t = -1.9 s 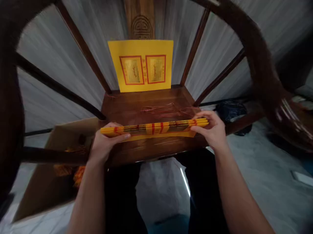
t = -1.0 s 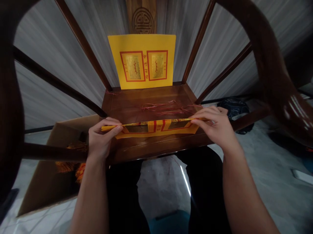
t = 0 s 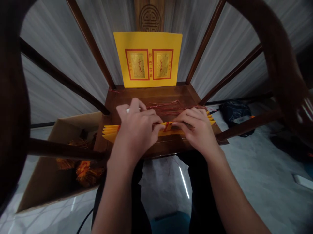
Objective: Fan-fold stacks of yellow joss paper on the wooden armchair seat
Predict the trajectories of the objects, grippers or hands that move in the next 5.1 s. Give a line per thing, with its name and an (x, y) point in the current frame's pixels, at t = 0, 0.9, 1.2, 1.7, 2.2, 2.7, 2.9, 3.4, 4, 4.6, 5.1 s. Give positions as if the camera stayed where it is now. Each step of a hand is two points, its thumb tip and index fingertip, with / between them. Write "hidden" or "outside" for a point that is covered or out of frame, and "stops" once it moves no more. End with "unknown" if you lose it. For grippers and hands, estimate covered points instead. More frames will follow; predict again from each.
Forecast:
yellow joss paper with gold foil squares: (164, 129) (161, 128) (161, 123) (163, 122) (161, 122) (179, 143) (177, 143) (165, 118) (167, 134) (168, 135) (171, 137)
left hand: (163, 124)/(163, 129) (131, 120)/(131, 121) (125, 116)/(127, 116) (121, 116)/(124, 118) (123, 118)/(126, 119) (136, 158)/(144, 155) (139, 159)/(148, 154) (127, 129)/(134, 127) (173, 156)/(173, 140) (164, 162)/(168, 146) (143, 169)/(141, 146)
right hand: (174, 121)/(173, 125) (191, 120)/(190, 121) (194, 119)/(193, 120) (194, 117)/(193, 119) (194, 118)/(193, 119) (213, 146)/(206, 144) (211, 148)/(204, 144) (191, 123)/(188, 124) (196, 143)/(190, 142) (170, 155)/(163, 139) (183, 163)/(186, 143)

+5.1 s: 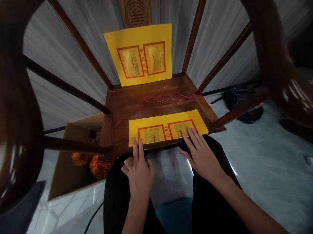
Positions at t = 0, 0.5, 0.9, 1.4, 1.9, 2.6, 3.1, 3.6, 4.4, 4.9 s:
yellow joss paper with gold foil squares: (167, 129) (166, 129) (165, 130) (165, 133) (164, 134) (165, 132) (162, 133) (162, 132) (161, 129) (169, 131)
left hand: (145, 159)/(139, 139) (155, 137)/(148, 131) (170, 142)/(171, 121) (167, 147)/(171, 123) (166, 148)/(170, 120) (165, 146)/(171, 125) (149, 152)/(158, 148) (137, 145)/(142, 141) (156, 147)/(163, 147) (179, 145)/(182, 146)
right hand: (181, 151)/(182, 132) (196, 137)/(191, 134) (197, 137)/(192, 135) (196, 142)/(193, 140) (192, 142)/(187, 138) (193, 140)/(183, 136) (191, 139)/(184, 136) (188, 136)/(184, 136) (167, 85)/(169, 79) (136, 42)/(138, 31)

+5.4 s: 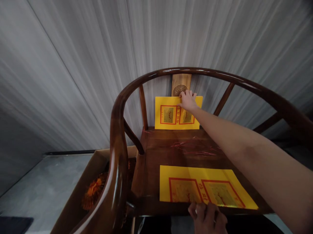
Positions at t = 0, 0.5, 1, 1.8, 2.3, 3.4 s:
right hand: (177, 103)/(181, 97) (178, 102)/(179, 96) (179, 102)/(179, 96) (174, 103)/(179, 94) (176, 103)/(178, 95) (178, 103)/(174, 98)

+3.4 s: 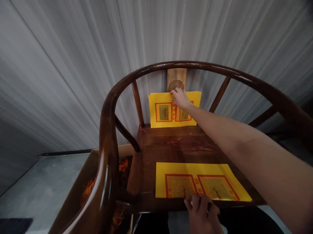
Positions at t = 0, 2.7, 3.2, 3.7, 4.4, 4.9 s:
yellow joss paper with gold foil squares: (198, 181) (181, 149) (182, 152) stops
yellow joss paper with gold foil squares: (174, 110) (284, 185) (243, 190) (225, 205) (210, 177) (201, 164)
left hand: (210, 207)/(217, 214) (176, 160)/(171, 151) unknown
right hand: (174, 99)/(170, 94) (269, 144)/(266, 152) (257, 171)/(244, 176) (261, 223)/(230, 210) (277, 192)/(266, 176) (243, 171)/(238, 160)

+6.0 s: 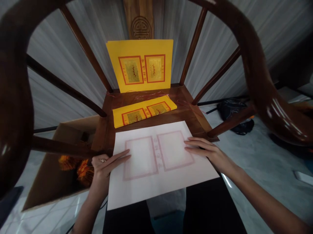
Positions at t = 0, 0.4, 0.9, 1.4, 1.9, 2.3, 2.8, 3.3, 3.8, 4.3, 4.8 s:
yellow joss paper with gold foil squares: (158, 157) (157, 149) (156, 141) (155, 141) (156, 140) (155, 140) (155, 139) stops
left hand: (123, 163)/(131, 156) (122, 166)/(127, 164) (130, 143)/(121, 156) (129, 140)/(123, 152) (129, 141)/(120, 150) (125, 141)/(119, 149) (125, 140)/(116, 143) (121, 140)/(114, 144) (136, 137)/(137, 131) (152, 136)/(150, 124) (149, 136)/(148, 123)
right hand: (195, 156)/(186, 150) (197, 156)/(185, 149) (184, 133)/(190, 124) (185, 133)/(183, 127) (185, 133)/(183, 126) (185, 133)/(184, 126) (184, 133)/(184, 126) (185, 133)/(183, 127) (187, 134)/(177, 128) (191, 137)/(180, 127) (177, 140)/(177, 128)

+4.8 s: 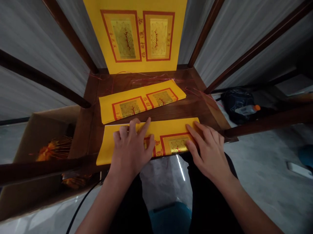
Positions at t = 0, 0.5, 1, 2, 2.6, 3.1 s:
yellow joss paper with gold foil squares: (156, 139) (156, 139) (156, 139) (160, 137) stops
left hand: (151, 136)/(149, 118) (148, 134)/(146, 121) (147, 131)/(143, 121) (177, 129)/(174, 115) (128, 133)/(129, 119) (129, 134)/(129, 119)
right hand: (188, 141)/(188, 126) (182, 147)/(184, 126) (168, 152)/(175, 127) (184, 138)/(186, 118) (185, 132)/(194, 118) (182, 133)/(185, 117)

